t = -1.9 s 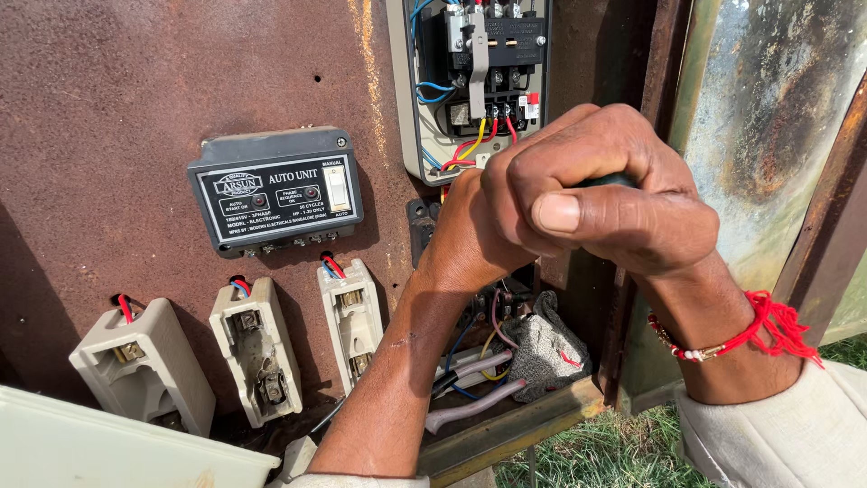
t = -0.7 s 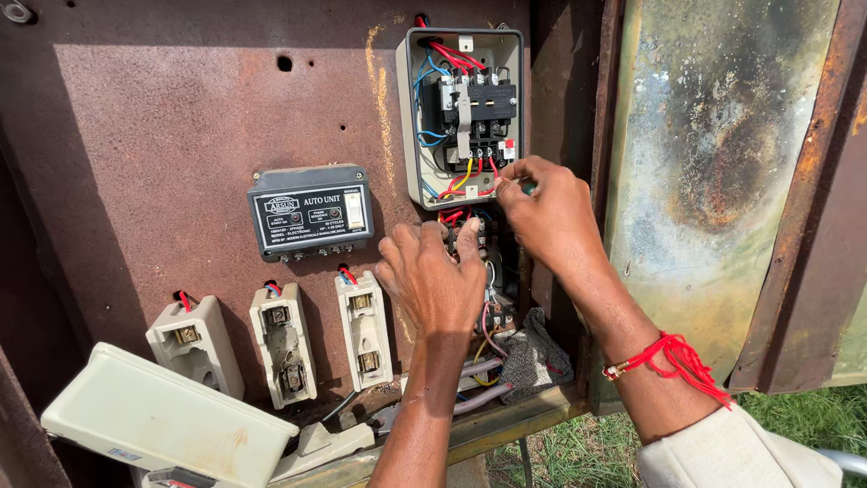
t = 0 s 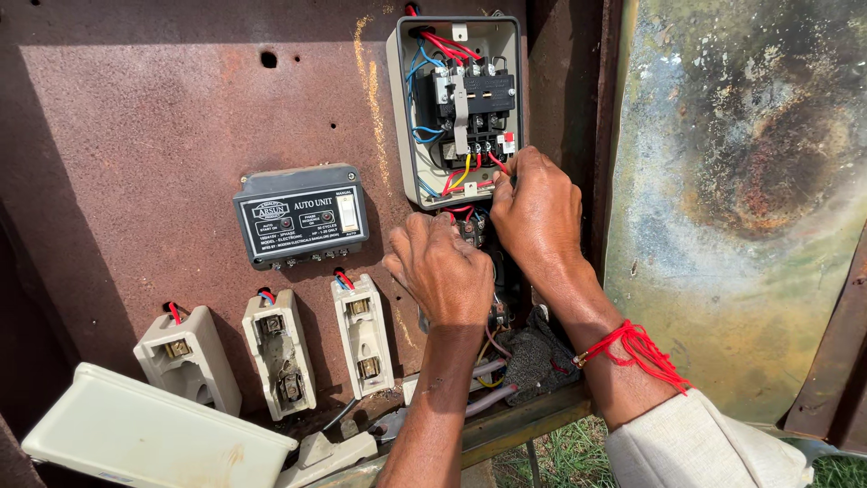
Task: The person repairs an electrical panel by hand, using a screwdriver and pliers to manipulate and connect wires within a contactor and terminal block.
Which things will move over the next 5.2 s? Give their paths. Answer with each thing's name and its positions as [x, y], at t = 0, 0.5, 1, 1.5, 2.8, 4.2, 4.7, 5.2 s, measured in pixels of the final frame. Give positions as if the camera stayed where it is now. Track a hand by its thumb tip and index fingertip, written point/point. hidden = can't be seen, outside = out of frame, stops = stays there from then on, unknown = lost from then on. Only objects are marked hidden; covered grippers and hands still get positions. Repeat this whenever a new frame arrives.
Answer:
left hand: [456, 243]/[448, 221] [450, 227]/[452, 229] [455, 222]/[452, 225] [455, 233]/[447, 218] [484, 226]/[443, 174] [449, 213]/[451, 221] [446, 225]/[450, 229] [456, 223]/[460, 226]
right hand: [502, 176]/[515, 175] [497, 178]/[512, 187] [496, 196]/[506, 173] [483, 239]/[483, 164] [480, 223]/[476, 162] [493, 216]/[482, 180] [490, 219]/[486, 180] [493, 218]/[491, 181]

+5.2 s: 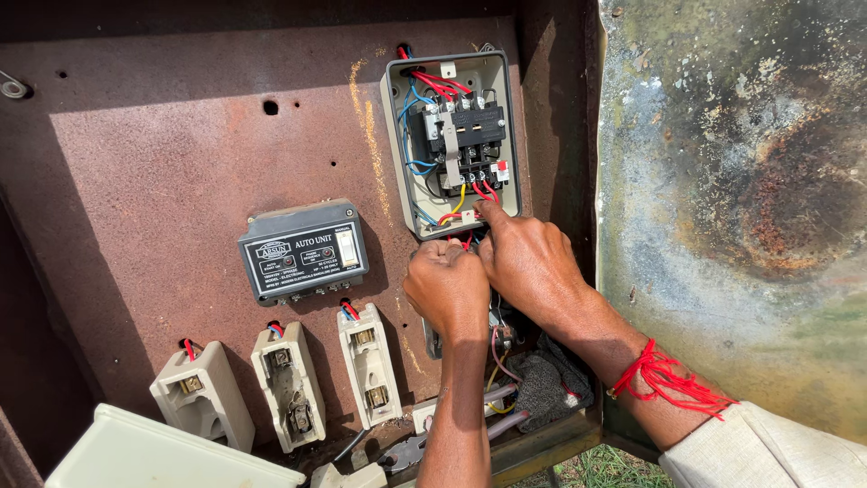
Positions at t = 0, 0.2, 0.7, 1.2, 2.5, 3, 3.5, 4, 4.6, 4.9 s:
green-handled screwdriver: hidden hidden hidden hidden hidden [544, 314] [553, 321] [565, 329] hidden hidden
left hand: [454, 246]/[458, 248] [451, 247]/[454, 248] [450, 256]/[447, 254] [453, 243]/[452, 251] [450, 247]/[436, 248] [450, 244]/[436, 243] [451, 244]/[438, 241] [455, 248]/[436, 246] stops
right hand: [489, 240]/[485, 204] [489, 239]/[484, 208] [489, 241]/[482, 208] [491, 247]/[490, 207] [490, 244]/[484, 203] [505, 206]/[498, 191] [489, 206]/[488, 196] [489, 203]/[490, 188] [498, 207]/[512, 203] [495, 212]/[498, 202]

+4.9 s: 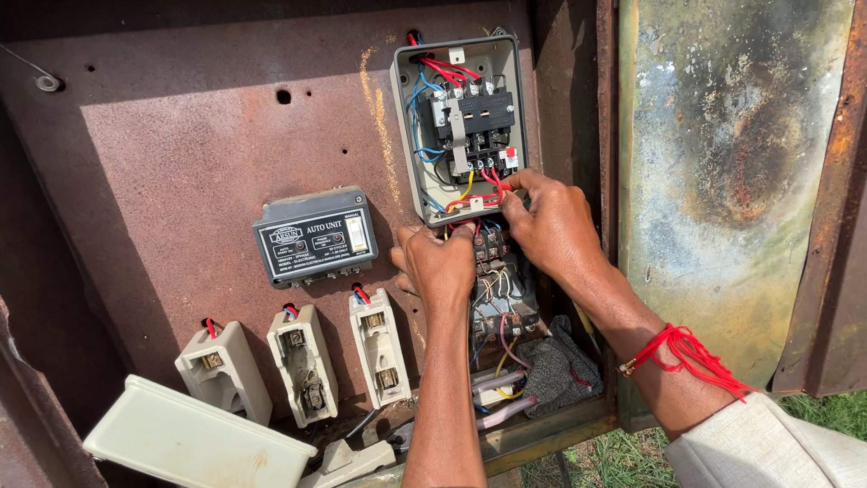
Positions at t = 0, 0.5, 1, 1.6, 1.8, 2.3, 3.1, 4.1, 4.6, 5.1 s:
left hand: [473, 226]/[453, 237] [474, 229]/[457, 243] [452, 233]/[443, 232] [472, 233]/[453, 237] [462, 231]/[452, 234] [451, 230]/[455, 233] [455, 228]/[452, 230] [461, 229]/[455, 234] [463, 233]/[455, 237] [457, 237]/[452, 237]
right hand: [504, 198]/[508, 188] [511, 200]/[508, 187] [504, 193]/[505, 186] [513, 196]/[517, 190] stops

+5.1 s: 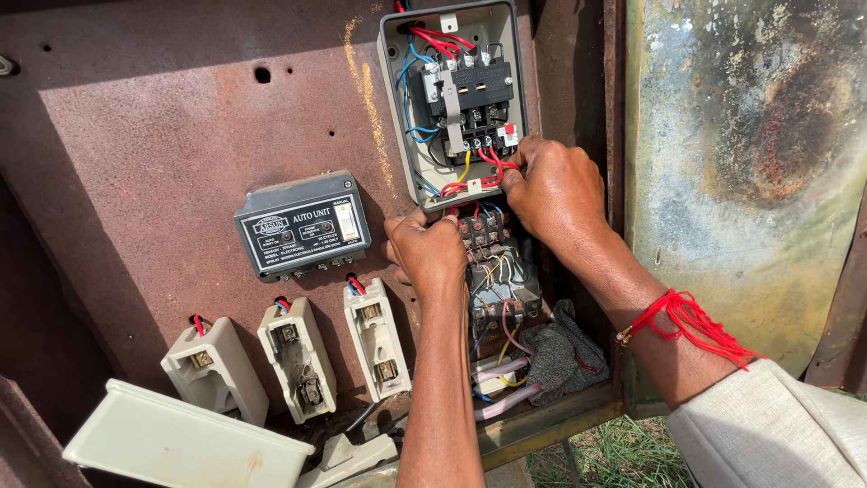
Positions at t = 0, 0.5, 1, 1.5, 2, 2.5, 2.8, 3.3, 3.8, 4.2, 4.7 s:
left hand: [454, 220]/[449, 221] [456, 212]/[450, 215] [459, 228]/[435, 187] [448, 230]/[437, 183] [451, 184]/[443, 187] [458, 186]/[433, 159] [455, 183]/[432, 165] [453, 177]/[440, 172] [440, 162]/[443, 175] [440, 169]/[452, 181] [451, 216]/[445, 191]
right hand: [509, 174]/[521, 169] [508, 171]/[514, 160] [501, 177]/[508, 165] [506, 166]/[515, 167] [476, 208]/[510, 167] [471, 202]/[500, 177] [470, 201]/[497, 172] [486, 230]/[498, 198] [467, 241]/[478, 196] [474, 241]/[472, 204] [516, 225]/[502, 166]

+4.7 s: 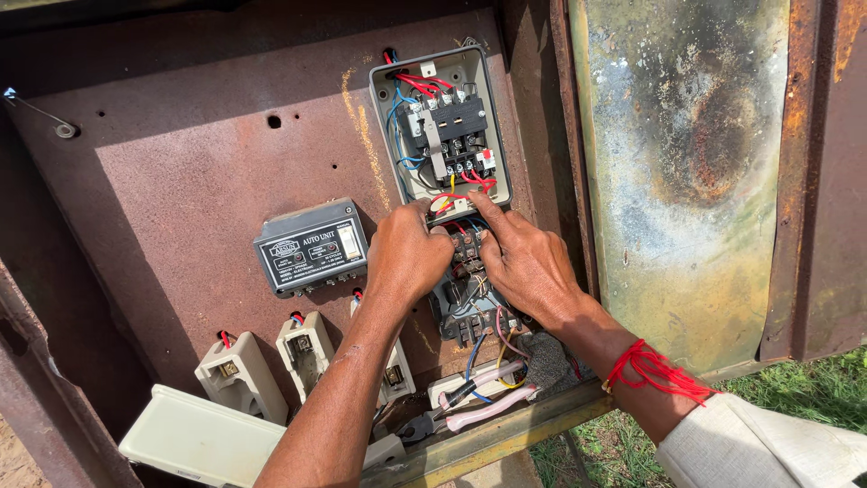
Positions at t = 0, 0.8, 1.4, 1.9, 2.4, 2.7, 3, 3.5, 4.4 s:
left hand: [436, 233]/[432, 213] [455, 252]/[437, 204] [460, 253]/[440, 209] [461, 255]/[435, 199] [462, 258]/[434, 199] stops
right hand: [492, 237]/[475, 189] [494, 233]/[476, 194] [498, 245]/[492, 192] [486, 197]/[499, 174] [488, 193]/[482, 199] [487, 191]/[500, 188] [488, 201]/[488, 187] [490, 181]/[497, 191] [487, 195]/[494, 190]

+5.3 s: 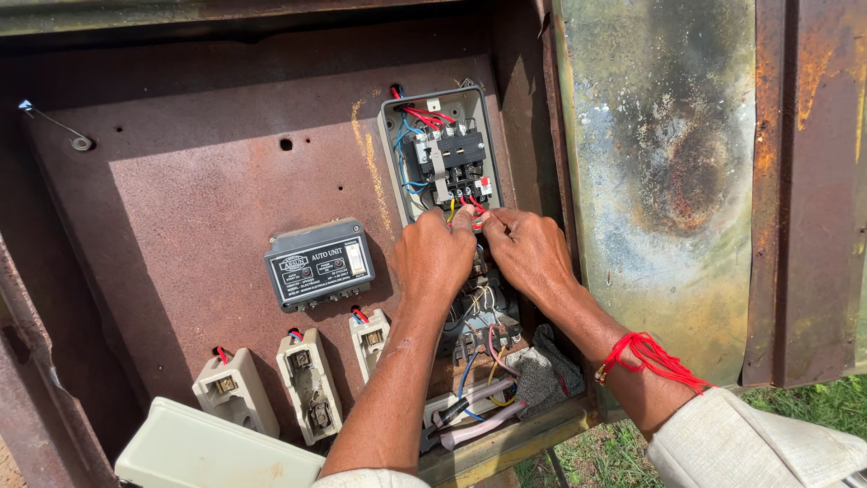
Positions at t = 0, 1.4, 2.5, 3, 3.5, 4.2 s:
green-handled screwdriver: hidden [572, 189] [571, 249] [563, 241] [514, 185] [500, 181]
left hand: [469, 211]/[448, 234] [485, 255]/[475, 221] [550, 256]/[551, 225] [543, 247]/[542, 225] [470, 231]/[458, 208] [478, 220]/[456, 205]
right hand: [487, 220]/[492, 214] [660, 71]/[619, 111] [594, 253]/[588, 268] [583, 244]/[597, 254] [597, 121]/[576, 198] [577, 130]/[567, 202]

